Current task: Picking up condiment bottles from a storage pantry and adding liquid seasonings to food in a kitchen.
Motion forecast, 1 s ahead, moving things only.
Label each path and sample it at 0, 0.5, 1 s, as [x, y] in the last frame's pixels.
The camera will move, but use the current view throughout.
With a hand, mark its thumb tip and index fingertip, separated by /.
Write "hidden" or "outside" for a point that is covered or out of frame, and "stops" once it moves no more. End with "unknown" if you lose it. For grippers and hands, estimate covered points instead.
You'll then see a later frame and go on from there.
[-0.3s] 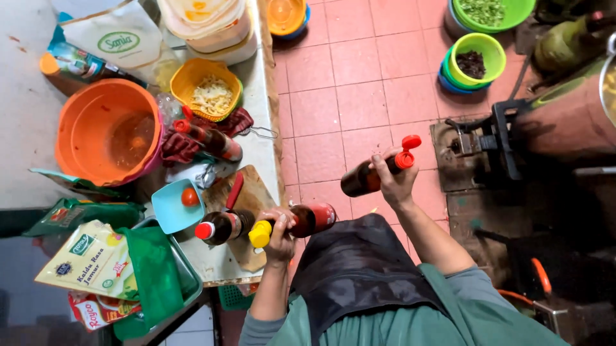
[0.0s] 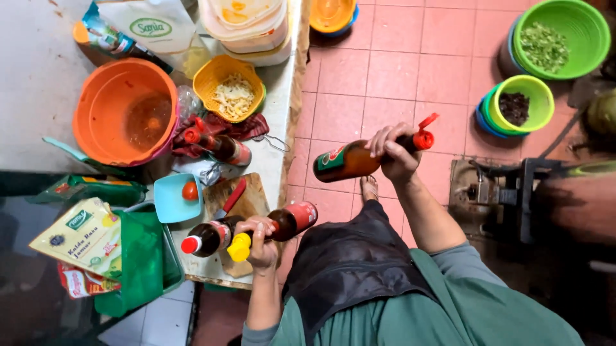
brown ABC sauce bottle with green label and red flip cap: [366, 158] [375, 83] [330, 104]
dark sauce bottle with red label and yellow cap: [279, 226] [295, 206] [295, 224]
left hand: [260, 223]/[257, 228] [275, 217]/[274, 221] [277, 239]/[279, 244]
right hand: [388, 143]/[391, 144] [426, 29]/[413, 38] [321, 105]/[328, 98]

